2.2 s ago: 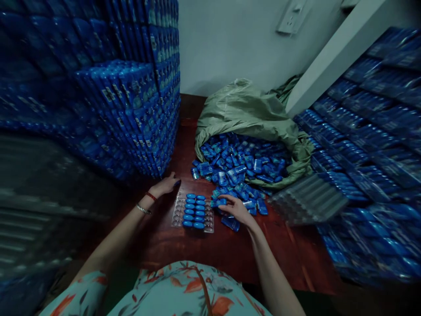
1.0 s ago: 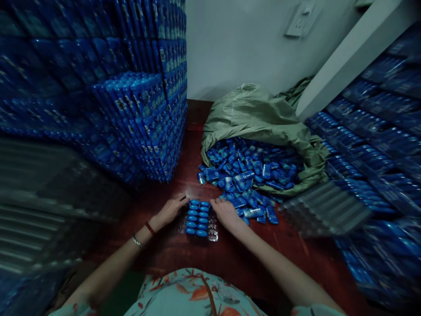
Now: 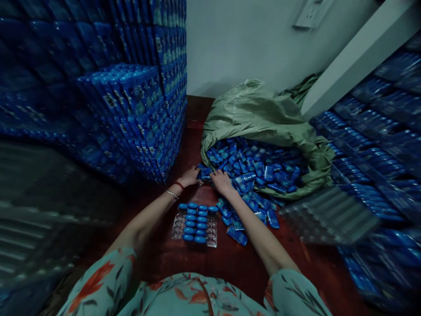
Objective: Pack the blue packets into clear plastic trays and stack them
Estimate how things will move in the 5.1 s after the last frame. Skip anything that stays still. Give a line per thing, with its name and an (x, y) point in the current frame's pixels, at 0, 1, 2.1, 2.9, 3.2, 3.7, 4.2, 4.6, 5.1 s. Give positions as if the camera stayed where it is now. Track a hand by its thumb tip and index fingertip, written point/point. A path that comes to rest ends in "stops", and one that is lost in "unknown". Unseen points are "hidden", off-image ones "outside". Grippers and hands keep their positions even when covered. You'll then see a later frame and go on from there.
blue packet: (199, 176) (179, 212) stops
blue packet: (214, 176) (215, 216) (212, 219) stops
blue packet: hidden hidden (202, 171) (163, 222) (175, 217) (179, 215) (181, 216) (180, 215) (178, 218)
blue packet: hidden hidden (212, 172) (204, 186) (241, 210) (213, 228) stops
left hand: (203, 181)/(202, 172) (176, 215)/(182, 212) (206, 175)/(203, 171) (160, 223)/(163, 216) (171, 222)/(177, 216) (174, 222)/(182, 224) (180, 221)/(184, 225) (176, 221)/(185, 218) (202, 173)/(207, 169)
right hand: (213, 178)/(211, 177) (219, 219)/(213, 215) (209, 177)/(209, 173) (204, 189)/(201, 180) (235, 210)/(237, 203) (221, 233)/(213, 226) (216, 231)/(208, 225) (215, 230)/(209, 224) (219, 187)/(222, 179)

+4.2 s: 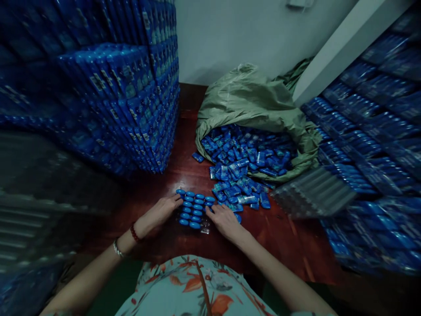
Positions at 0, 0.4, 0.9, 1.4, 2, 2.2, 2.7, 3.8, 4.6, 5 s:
blue packet: (198, 157) (198, 157) (197, 156) (183, 165) (172, 212) (174, 211) (175, 208) stops
blue packet: hidden hidden (218, 171) (237, 198) (210, 216) (207, 214) stops
blue packet: hidden hidden (206, 174) (206, 174) (206, 174) (206, 174) (206, 174) (159, 212) (174, 215) (176, 212)
left hand: (177, 206)/(182, 210) (174, 207)/(183, 203) (197, 162)/(202, 157) (183, 170)/(185, 166) (166, 216)/(173, 211) (171, 216)/(180, 211) (173, 213)/(180, 207) (157, 214)/(158, 205) (167, 221)/(177, 215) (174, 220)/(182, 220)
right hand: (212, 213)/(204, 209) (211, 212)/(205, 208) (214, 174)/(217, 166) (231, 198)/(231, 193) (219, 220)/(208, 214) (214, 217)/(207, 214) (205, 218)/(203, 219) (218, 224)/(210, 215) (219, 228)/(205, 221) (213, 225)/(204, 217)

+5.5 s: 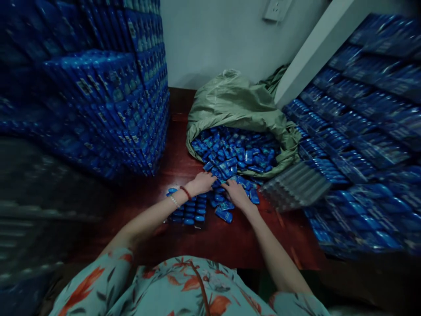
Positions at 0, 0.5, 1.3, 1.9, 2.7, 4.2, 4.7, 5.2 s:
clear plastic tray: (187, 211) (187, 211) (187, 211) (187, 211) (184, 208) (82, 37) (78, 38) hidden
blue packet: (212, 178) (186, 181) (159, 220) (166, 221) (167, 220) hidden hidden hidden
blue packet: (225, 183) (216, 229) (210, 241) (207, 228) (199, 221) hidden hidden hidden
left hand: (211, 187)/(214, 182) (189, 185)/(189, 182) (154, 225)/(159, 218) (160, 228)/(173, 223) (167, 225)/(173, 217) unknown
right hand: (229, 190)/(221, 185) (219, 229)/(213, 222) (214, 238)/(215, 228) (214, 233)/(210, 227) (198, 227)/(194, 225) outside (182, 180)/(177, 179) (291, 188)/(302, 177)

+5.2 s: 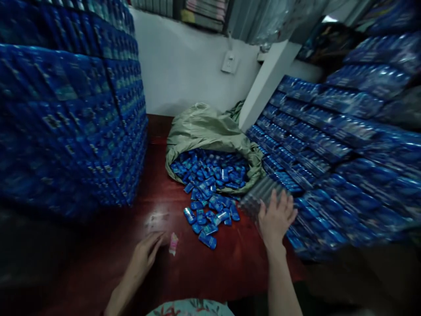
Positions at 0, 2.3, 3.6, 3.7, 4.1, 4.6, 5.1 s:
clear plastic tray: hidden (183, 265) (172, 271) (171, 273) (177, 273) (185, 271) (256, 248)
clear plastic tray: hidden (183, 266) (173, 272) (172, 274) (178, 274) (184, 273) (181, 246)
clear plastic tray: hidden (183, 267) (173, 273) (172, 275) (178, 275) (184, 274) (181, 247)
left hand: (162, 242)/(166, 236) (166, 235)/(168, 232) (157, 243)/(164, 238) (159, 244)/(166, 239) (167, 245)/(167, 237) (178, 238)/(184, 236) (166, 231)/(165, 226)
right hand: (262, 203)/(268, 192) (188, 234)/(179, 235) (174, 245)/(167, 237) (176, 246)/(169, 238) (180, 244)/(176, 240) (190, 246)/(185, 248) (269, 227)/(272, 223)

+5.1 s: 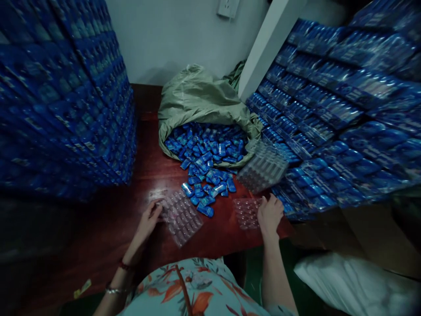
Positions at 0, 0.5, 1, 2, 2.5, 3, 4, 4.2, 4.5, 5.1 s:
clear plastic tray: (180, 216) (175, 236) (177, 240) (246, 203) (252, 208) (248, 209) stops
clear plastic tray: (180, 217) (174, 237) (175, 242) (162, 204) (155, 206) (158, 207) (175, 224) stops
blue packet: hidden hidden hidden hidden hidden hidden (174, 184) (173, 182) (176, 191) (173, 208)
left hand: (164, 204)/(163, 200) (161, 220)/(166, 211) (168, 220)/(177, 220) (143, 208)/(140, 202) (145, 228)/(130, 221) (159, 225)/(161, 210) (170, 236)/(179, 224) stops
right hand: (264, 195)/(267, 192) (173, 219)/(165, 208) (181, 220)/(176, 217) (262, 209)/(273, 209) (271, 217)/(282, 218) (196, 191)/(200, 182) (177, 188)/(175, 182) (178, 185)/(176, 181) (180, 192)/(176, 189) (176, 211)/(173, 212)

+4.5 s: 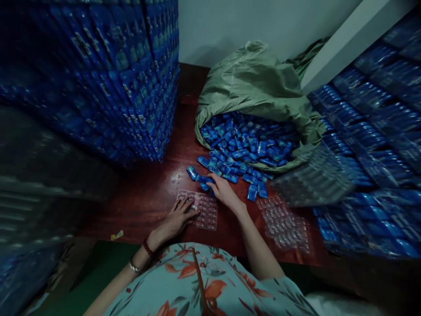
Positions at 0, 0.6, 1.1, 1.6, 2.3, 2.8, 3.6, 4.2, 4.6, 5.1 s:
blue packet: (205, 180) (199, 195) (204, 195) stops
blue packet: (193, 173) (193, 173) (189, 170) (192, 192) stops
blue packet: hidden hidden hidden hidden (208, 183) (204, 174) (189, 199) stops
blue packet: hidden hidden hidden hidden (219, 185) (234, 206) (203, 201) stops
left hand: (190, 220)/(200, 211) (190, 220)/(201, 212) (190, 220)/(200, 212) (189, 219)/(200, 211) (197, 179)/(201, 177) (204, 179)/(206, 170) (186, 203)/(193, 198) (186, 207)/(196, 199) (188, 201)/(196, 197) (206, 162)/(204, 158)
right hand: (208, 181)/(204, 177) (200, 199)/(197, 198) (194, 176)/(185, 173) (195, 193)/(194, 190) (227, 188)/(219, 181) (238, 209)/(235, 203) (210, 206)/(202, 204) (202, 202)/(197, 199) (222, 196)/(223, 186) (230, 200)/(228, 194)

